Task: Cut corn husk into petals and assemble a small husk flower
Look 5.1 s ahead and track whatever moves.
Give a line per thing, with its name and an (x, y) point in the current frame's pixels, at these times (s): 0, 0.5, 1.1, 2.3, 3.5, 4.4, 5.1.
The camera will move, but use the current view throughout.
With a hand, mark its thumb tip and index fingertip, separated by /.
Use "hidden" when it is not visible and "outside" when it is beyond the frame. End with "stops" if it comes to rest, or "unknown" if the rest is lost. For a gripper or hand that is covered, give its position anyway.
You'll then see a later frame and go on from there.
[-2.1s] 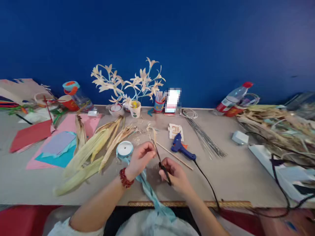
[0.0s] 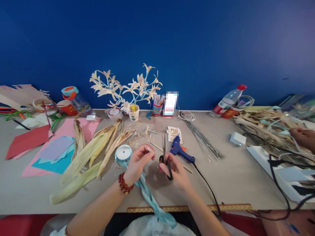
black-handled scissors: (165, 159) (163, 169) (167, 168) (168, 170) (166, 151) (165, 167) (164, 168)
small corn husk petal: (153, 153) (154, 153) (156, 154) (156, 156) (159, 158) (155, 151) (155, 153)
left hand: (153, 152)/(152, 155) (153, 151)/(152, 154) (156, 153)/(155, 158) (156, 155)/(152, 159) (157, 158)/(156, 161) (154, 152)/(152, 155) (154, 153)/(151, 155)
right hand: (159, 164)/(165, 164) (160, 176)/(166, 173) (163, 174)/(171, 172) (163, 178)/(174, 174) (161, 158)/(167, 152) (163, 172)/(168, 171) (161, 173)/(167, 172)

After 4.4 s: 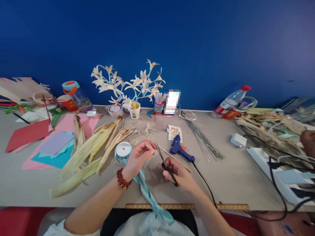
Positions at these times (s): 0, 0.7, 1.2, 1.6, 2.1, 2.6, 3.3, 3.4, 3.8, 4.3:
right hand: (163, 171)/(167, 169) (161, 172)/(167, 171) (160, 172)/(169, 172) (163, 173)/(172, 172) (167, 176)/(174, 172) (166, 175)/(175, 172) (166, 176)/(177, 172) (167, 178)/(177, 172) (167, 176)/(177, 171) (167, 169)/(174, 168)

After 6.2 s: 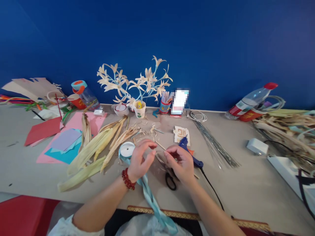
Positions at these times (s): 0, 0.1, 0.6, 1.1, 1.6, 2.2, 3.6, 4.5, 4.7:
broad pale corn husk piece: hidden hidden hidden hidden hidden (107, 142) (153, 152) stops
left hand: (153, 150)/(157, 148) (158, 155)/(162, 151) (152, 146)/(155, 154) (106, 201)/(101, 208) (110, 150)/(112, 151) (113, 145)/(112, 148) (152, 163)/(148, 168) (157, 161)/(156, 162) (157, 161)/(156, 162)
right hand: (166, 152)/(166, 155) (165, 152)/(165, 156) (169, 148)/(168, 152) (179, 145)/(177, 148) (170, 148)/(170, 151) (169, 148)/(169, 152) (158, 164)/(161, 165) stops

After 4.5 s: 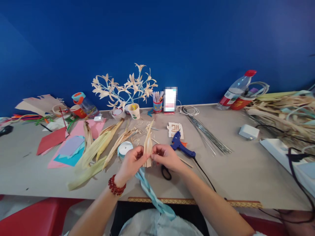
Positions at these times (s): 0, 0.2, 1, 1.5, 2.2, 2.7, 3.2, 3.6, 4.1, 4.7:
thin wooden stick: (183, 161) (183, 161) (183, 161) (183, 161) (183, 161) (149, 142) (150, 141) (150, 143) (152, 142) (151, 145)
broad pale corn husk piece: (148, 146) (148, 146) (100, 147) (113, 146) stops
narrow corn husk strip: hidden hidden (165, 135) (153, 144) (154, 135) (159, 140) (164, 139) (162, 138) (153, 143) (152, 145)
left hand: (149, 154)/(149, 155) (150, 154)/(149, 155) (103, 148)/(98, 147) (150, 146)/(151, 148) (146, 142)/(145, 139) (147, 148)/(147, 143) (148, 146)/(149, 147) (148, 148)/(150, 149) stops
right hand: (150, 157)/(154, 157) (151, 158)/(155, 157) (162, 138)/(164, 141) (157, 141)/(155, 142) (173, 154)/(173, 156) (150, 146)/(153, 152) (150, 142)/(154, 154) (151, 144)/(153, 154) (154, 143)/(156, 154) (151, 145)/(155, 159)

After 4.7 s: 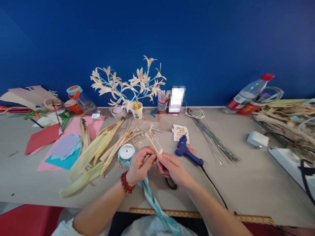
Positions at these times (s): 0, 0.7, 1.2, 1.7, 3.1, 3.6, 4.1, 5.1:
black-handled scissors: (171, 182) (171, 182) (171, 182) (171, 182) (171, 182) (171, 182) (171, 182) (171, 174)
thin wooden stick: (159, 154) (158, 156) (158, 157) (157, 157) (163, 157) (212, 139) (174, 166) (173, 172)
narrow corn husk strip: (159, 153) (157, 155) (158, 154) (159, 155) (157, 156) (154, 142) (156, 151) (140, 140)
left hand: (154, 156)/(155, 158) (154, 158)/(155, 160) (153, 159)/(155, 161) (152, 157)/(153, 160) (152, 156)/(152, 159) (144, 148)/(143, 150) (150, 155)/(149, 157) (145, 145)/(143, 145)
right hand: (159, 154)/(162, 168) (160, 155)/(165, 170) (158, 157)/(162, 171) (158, 157)/(162, 172) (163, 153)/(168, 169) (211, 136)/(201, 153) (172, 163)/(171, 160) (180, 182)/(179, 178)

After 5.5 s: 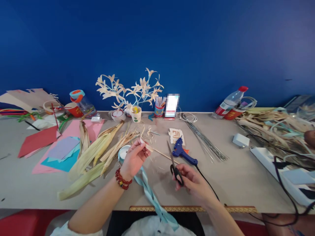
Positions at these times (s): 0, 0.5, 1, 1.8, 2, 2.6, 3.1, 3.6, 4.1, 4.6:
black-handled scissors: (174, 168) (160, 172) (161, 171) (164, 169) (167, 163) (168, 150) (158, 166) (156, 167) (156, 167) (158, 169)
narrow corn husk strip: (147, 146) (146, 145) (146, 145) (146, 144) (147, 145) (161, 156) (153, 150) stops
left hand: (145, 144)/(143, 146) (148, 147)/(145, 149) (149, 147)/(147, 148) (149, 147)/(147, 147) (150, 148)/(148, 149) (155, 157)/(154, 147) (152, 151)/(152, 154) stops
right hand: (177, 175)/(176, 174) (159, 179)/(161, 176) (157, 176)/(161, 176) (159, 173)/(168, 177) (161, 169)/(164, 168) (159, 160)/(165, 153) (154, 170)/(156, 171) (152, 171)/(156, 174) (150, 170)/(156, 174) (152, 173)/(160, 177)

